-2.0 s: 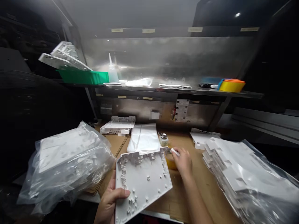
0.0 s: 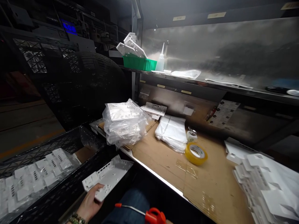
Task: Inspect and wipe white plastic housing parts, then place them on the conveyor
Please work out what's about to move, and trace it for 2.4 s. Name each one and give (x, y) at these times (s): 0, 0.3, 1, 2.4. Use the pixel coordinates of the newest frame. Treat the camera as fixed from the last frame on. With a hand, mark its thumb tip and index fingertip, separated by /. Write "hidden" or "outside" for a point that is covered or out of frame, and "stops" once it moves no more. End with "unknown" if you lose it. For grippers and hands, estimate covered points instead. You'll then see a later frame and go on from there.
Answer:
white plastic housing: (108, 177) (128, 179) (198, 185) (220, 200)

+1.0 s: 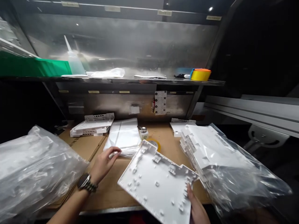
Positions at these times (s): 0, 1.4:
white plastic housing: (158, 184) (178, 179)
left hand: (121, 154)/(121, 153) (120, 141)/(119, 142)
right hand: (187, 183)/(176, 181) (198, 187)/(192, 187)

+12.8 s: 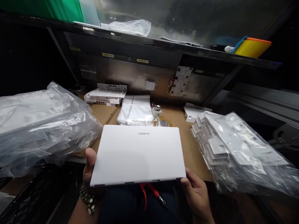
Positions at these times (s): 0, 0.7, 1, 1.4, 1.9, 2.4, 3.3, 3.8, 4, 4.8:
white plastic housing: (139, 155) (134, 159) (137, 161) (136, 159) (123, 146) (124, 144) (132, 147) (140, 146) (143, 137) (132, 143)
small white wipe: hidden hidden hidden hidden (164, 124) (172, 125) (137, 155) (161, 149) (160, 155) (121, 175)
left hand: (89, 149)/(116, 140) (120, 156)/(118, 152) (124, 166)/(128, 163) (121, 166)/(124, 163) (115, 158)/(117, 152) (119, 155)/(122, 150) (125, 163)/(134, 156) (131, 159)/(128, 145) unknown
right hand: (180, 178)/(176, 165) (177, 170)/(172, 158) (174, 165)/(170, 162) (171, 160)/(169, 156) (160, 119)/(162, 119) (169, 123)/(168, 120) (144, 153)/(139, 148) (158, 152)/(156, 145) (159, 159)/(158, 149) (126, 176)/(118, 173)

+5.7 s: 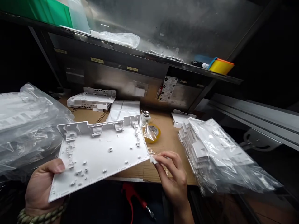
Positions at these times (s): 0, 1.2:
white plastic housing: (100, 156) (121, 164)
small white wipe: (154, 159) (135, 135)
left hand: (74, 158)/(81, 130) (110, 177)/(106, 138)
right hand: (158, 160)/(153, 156) (142, 141)/(139, 134)

